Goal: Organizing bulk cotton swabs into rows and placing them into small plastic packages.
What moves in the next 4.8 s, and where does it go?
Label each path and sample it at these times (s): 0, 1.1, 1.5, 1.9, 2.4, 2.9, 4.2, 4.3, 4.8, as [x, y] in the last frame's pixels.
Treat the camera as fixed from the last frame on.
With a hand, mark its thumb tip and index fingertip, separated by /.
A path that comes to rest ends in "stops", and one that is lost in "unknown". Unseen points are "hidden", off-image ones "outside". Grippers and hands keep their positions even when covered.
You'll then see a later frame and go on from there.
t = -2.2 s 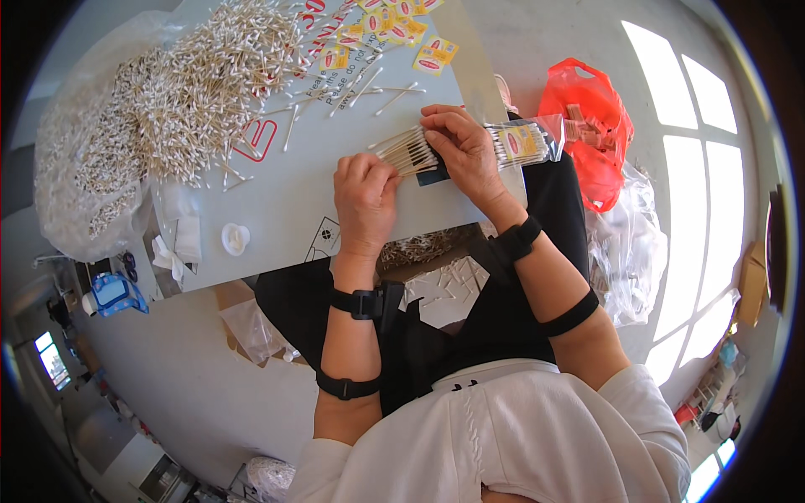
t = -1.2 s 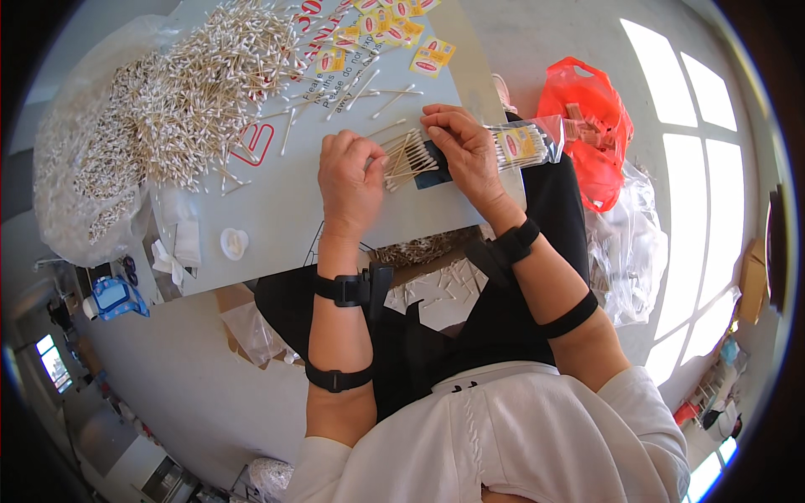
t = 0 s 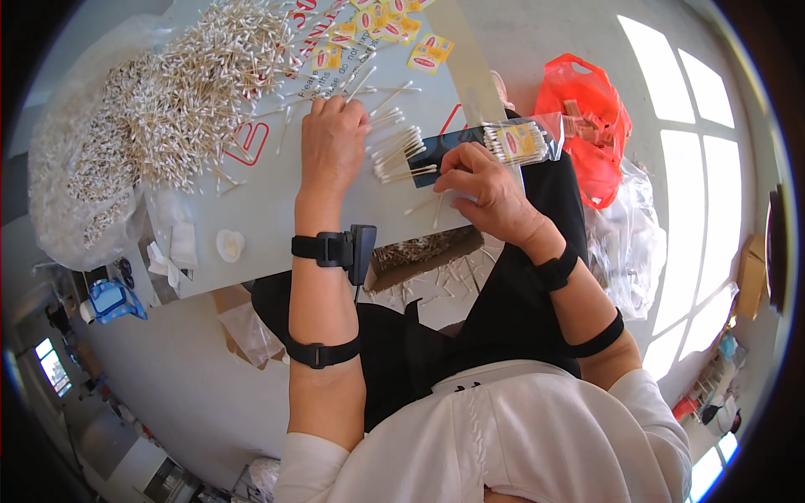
row of cotton swabs: [398, 152] [408, 159] [406, 160] [419, 158] [421, 159] [420, 157] [409, 161] stops
left hand: [363, 128]/[358, 123] [423, 174]/[384, 130] [370, 144]/[355, 112] [432, 193]/[409, 144] [434, 197]/[412, 145] unknown
right hand: [455, 196]/[445, 181] [445, 133]/[432, 112] [429, 128]/[420, 107] [459, 121]/[441, 107] [442, 152]/[438, 143] [440, 160]/[441, 156] [434, 132]/[427, 105] [443, 129]/[431, 105] [460, 128]/[445, 117]

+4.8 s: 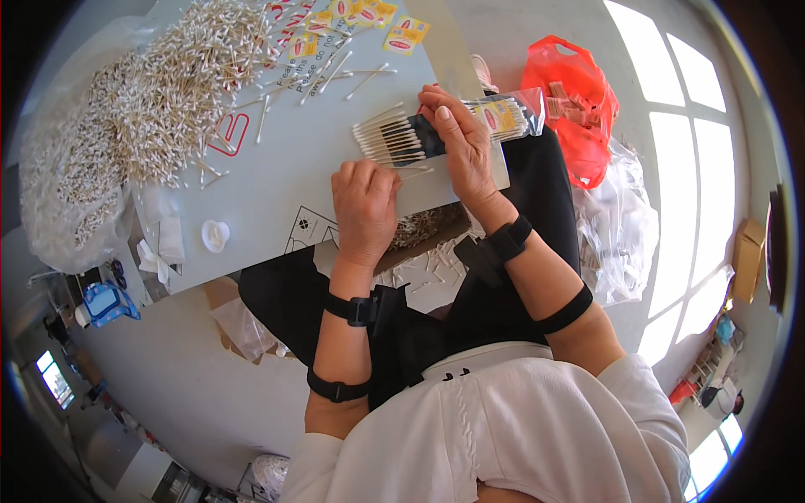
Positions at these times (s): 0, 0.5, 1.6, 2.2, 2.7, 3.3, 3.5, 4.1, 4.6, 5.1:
row of cotton swabs: [389, 138] [399, 137] [396, 136] [401, 130] [405, 127] [412, 123] stops
left hand: [394, 185]/[394, 182] [375, 140]/[367, 109] [393, 136]/[356, 99] [389, 125]/[351, 93] [367, 103]/[351, 80] [428, 163]/[395, 110] stops
right hand: [439, 107]/[423, 97] [419, 97]/[406, 81] [434, 96]/[415, 83] [441, 94]/[427, 79] [426, 93]/[417, 80] [456, 132]/[452, 125] [448, 135]/[444, 130] [446, 136]/[440, 131] [443, 135]/[435, 129] [439, 124]/[429, 118]

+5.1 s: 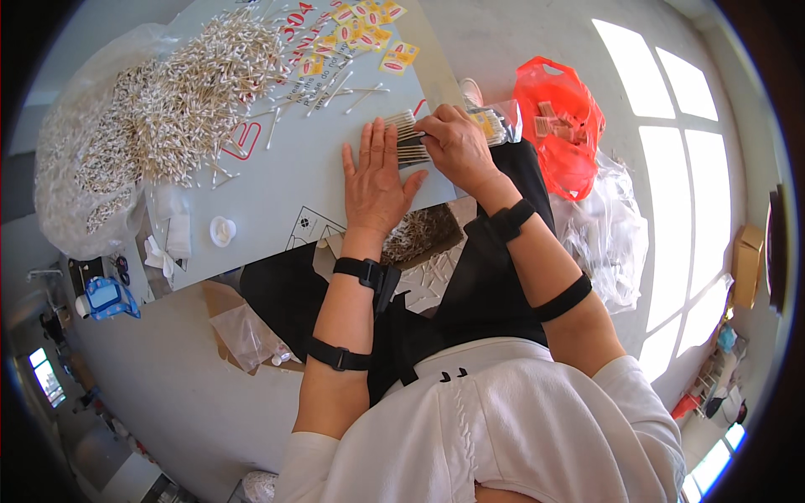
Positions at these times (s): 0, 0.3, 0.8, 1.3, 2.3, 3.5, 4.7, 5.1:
row of cotton swabs: [406, 138] [407, 139] [406, 140] [406, 141] [408, 149] [407, 148] hidden [439, 137]
small clear package with yellow label: [491, 126] [491, 126] [491, 126] [491, 126] [491, 126] [491, 126] [475, 129] [470, 131]
right hand: [427, 136]/[419, 131] [427, 136]/[419, 130] [425, 134]/[414, 126] [419, 125]/[412, 122] [415, 99]/[409, 94] [424, 118]/[419, 100] [471, 141]/[469, 105] [466, 143]/[464, 108]

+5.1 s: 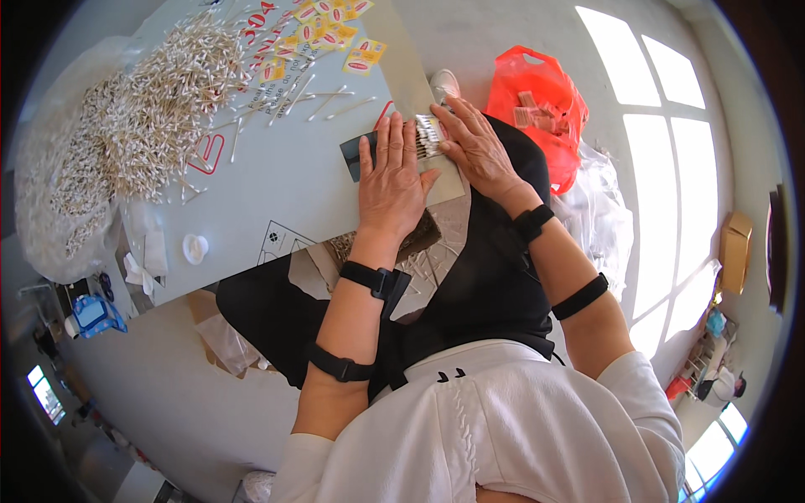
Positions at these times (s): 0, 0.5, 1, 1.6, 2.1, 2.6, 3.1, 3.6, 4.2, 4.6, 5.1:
row of cotton swabs: [410, 138] [421, 137] [434, 134] hidden hidden hidden hidden hidden hidden hidden hidden
left hand: [434, 171]/[408, 120] [404, 128]/[380, 98] [418, 114]/[410, 89] [294, 172]/[294, 165] [275, 129]/[265, 119] [323, 152]/[313, 148] [294, 106]/[296, 102] [336, 228]/[334, 220] [250, 136]/[239, 130] [280, 130]/[275, 124] [304, 98]/[295, 93]
right hand: [439, 144]/[436, 106] [458, 104]/[448, 92] [455, 106]/[440, 98] [383, 116]/[378, 89] [352, 149]/[353, 141] [354, 169]/[355, 159] [416, 90]/[419, 79] [355, 120]/[345, 112] [366, 142]/[365, 135] [359, 145]/[359, 141] [359, 151]/[360, 144]

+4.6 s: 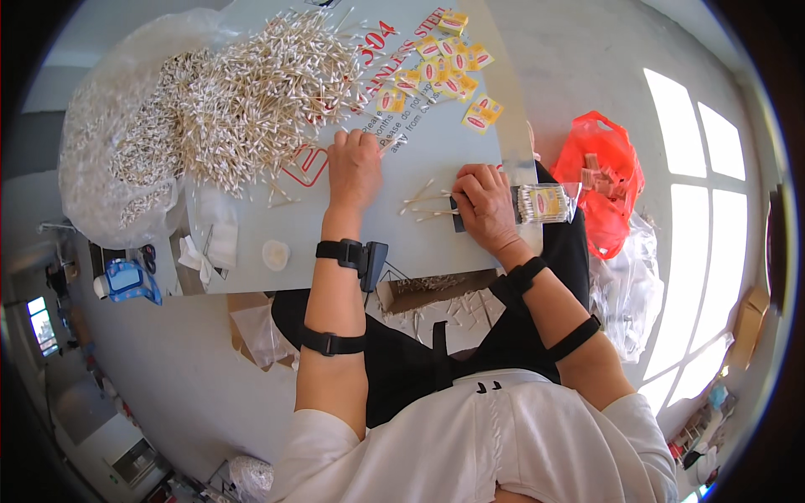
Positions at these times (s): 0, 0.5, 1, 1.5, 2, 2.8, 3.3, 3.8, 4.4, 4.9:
small bunch of cotton swabs: [428, 204] [428, 204] [428, 204] [428, 204] [428, 204] [428, 204] [428, 204] [428, 204] [435, 185] [431, 185]
left hand: [380, 157]/[376, 151] [413, 135]/[407, 128] [408, 142]/[406, 134] [419, 101]/[420, 93] [398, 134]/[399, 125] [412, 137]/[408, 129] [388, 183]/[386, 175] [402, 147]/[404, 142] [441, 217]/[422, 172] unknown

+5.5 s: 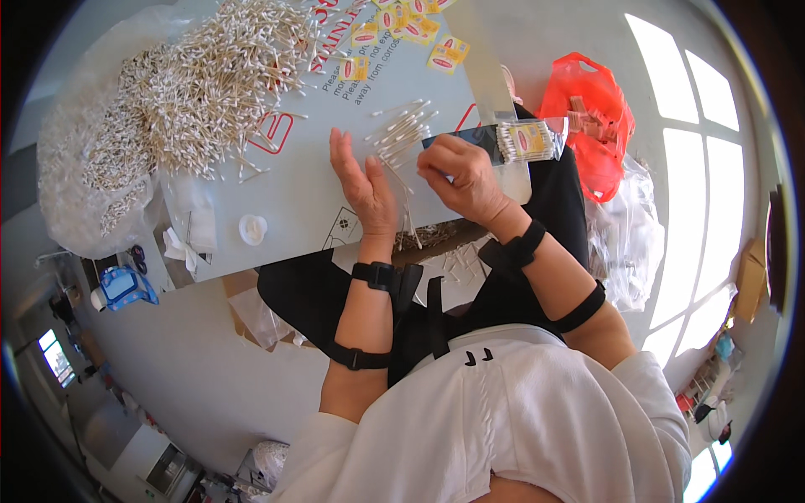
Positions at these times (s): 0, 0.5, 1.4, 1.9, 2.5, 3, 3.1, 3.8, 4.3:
left hand: [370, 157]/[344, 133] [365, 156]/[351, 136] [396, 172]/[395, 162] [400, 119]/[376, 98] [420, 262]/[416, 259] [447, 252]/[441, 251] [442, 256]/[436, 255] [418, 239]/[423, 246] [425, 283]/[444, 270]
right hand: [427, 180]/[423, 168] [416, 223]/[413, 212] [420, 154]/[424, 135] [402, 106]/[398, 81] [434, 131]/[435, 114] [444, 142]/[444, 124] [443, 143]/[443, 125] [463, 156]/[456, 141] [439, 259]/[423, 256]

